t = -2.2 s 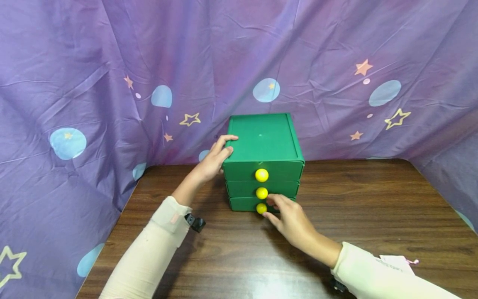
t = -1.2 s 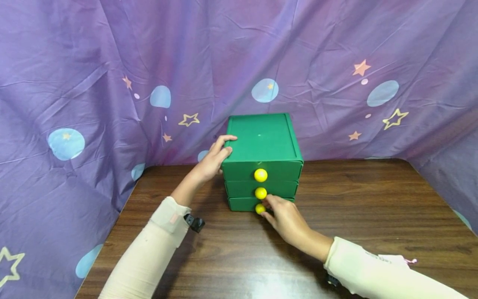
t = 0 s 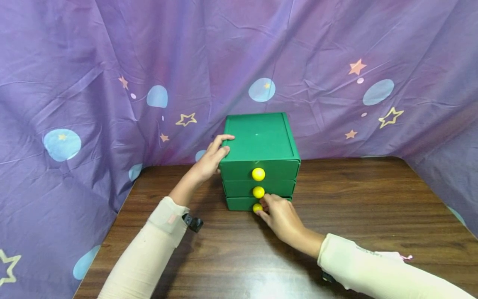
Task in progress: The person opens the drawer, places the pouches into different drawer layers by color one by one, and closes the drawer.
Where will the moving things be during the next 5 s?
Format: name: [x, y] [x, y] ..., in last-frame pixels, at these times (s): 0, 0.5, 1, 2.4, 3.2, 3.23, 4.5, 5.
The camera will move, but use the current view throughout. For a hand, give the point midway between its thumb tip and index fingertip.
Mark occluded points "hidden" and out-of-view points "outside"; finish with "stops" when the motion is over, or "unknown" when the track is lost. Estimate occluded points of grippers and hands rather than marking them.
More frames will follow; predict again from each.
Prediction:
green drawer with yellow knob: [258, 203] [258, 206] [258, 209] [258, 214] [258, 219] stops
right hand: [266, 208] [266, 212] [266, 216] [266, 223] [266, 232] [266, 232] [275, 243] [286, 241]

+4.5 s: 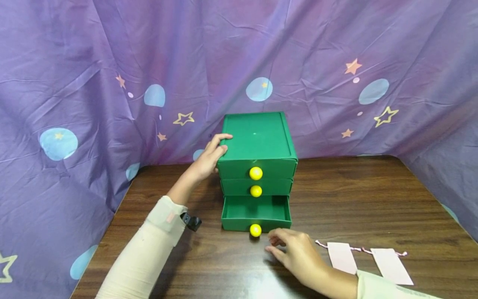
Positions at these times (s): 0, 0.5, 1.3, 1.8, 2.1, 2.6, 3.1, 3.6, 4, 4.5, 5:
right hand: [273, 241] [284, 239] [308, 230] [322, 230] [331, 230] [344, 232] [354, 235] [354, 237] [351, 242] [349, 245] [347, 250]

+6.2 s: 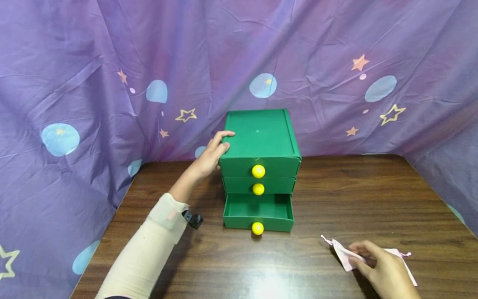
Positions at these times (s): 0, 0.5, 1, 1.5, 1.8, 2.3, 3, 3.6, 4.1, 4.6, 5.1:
pink drawstring pouch: [345, 256] [344, 252] [339, 247] [329, 239] [324, 235] [313, 226] [291, 216] [275, 209] [264, 206] [256, 204] [252, 204]
right hand: [352, 253] [354, 248] [348, 243] [339, 236] [333, 232] [322, 223] [303, 213] [285, 206] [275, 202] [266, 200] [263, 201]

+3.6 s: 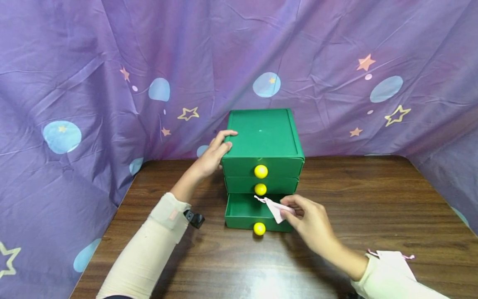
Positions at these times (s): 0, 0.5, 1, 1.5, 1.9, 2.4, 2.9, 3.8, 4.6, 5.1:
pink drawstring pouch: [277, 210] [267, 207] [258, 205] [254, 205] [258, 206] [267, 212] stops
right hand: [288, 206] [277, 203] [268, 201] [265, 202] [267, 202] [270, 201] [273, 201] [282, 202] [293, 202] [310, 204]

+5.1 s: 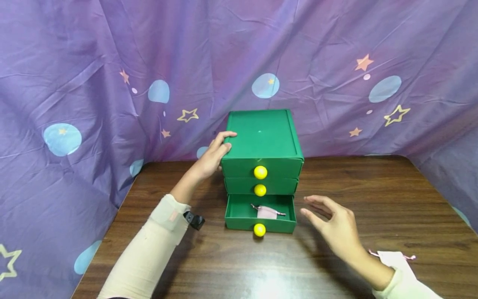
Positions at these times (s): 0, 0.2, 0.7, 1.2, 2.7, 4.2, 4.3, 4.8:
right hand: [309, 204] [317, 205] [338, 209] [350, 211] [388, 235] [388, 252] [388, 251] [390, 249]

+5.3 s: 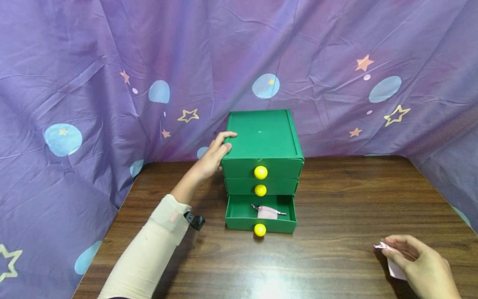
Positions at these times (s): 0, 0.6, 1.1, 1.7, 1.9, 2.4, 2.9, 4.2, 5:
pink drawstring pouch: [395, 263] [390, 257] [387, 253] [378, 247] [371, 243] [353, 234] [343, 230] [320, 221] [297, 218]
right hand: [386, 243] [380, 236] [377, 232] [368, 226] [362, 223] [345, 217] [336, 213] [313, 205] [290, 203]

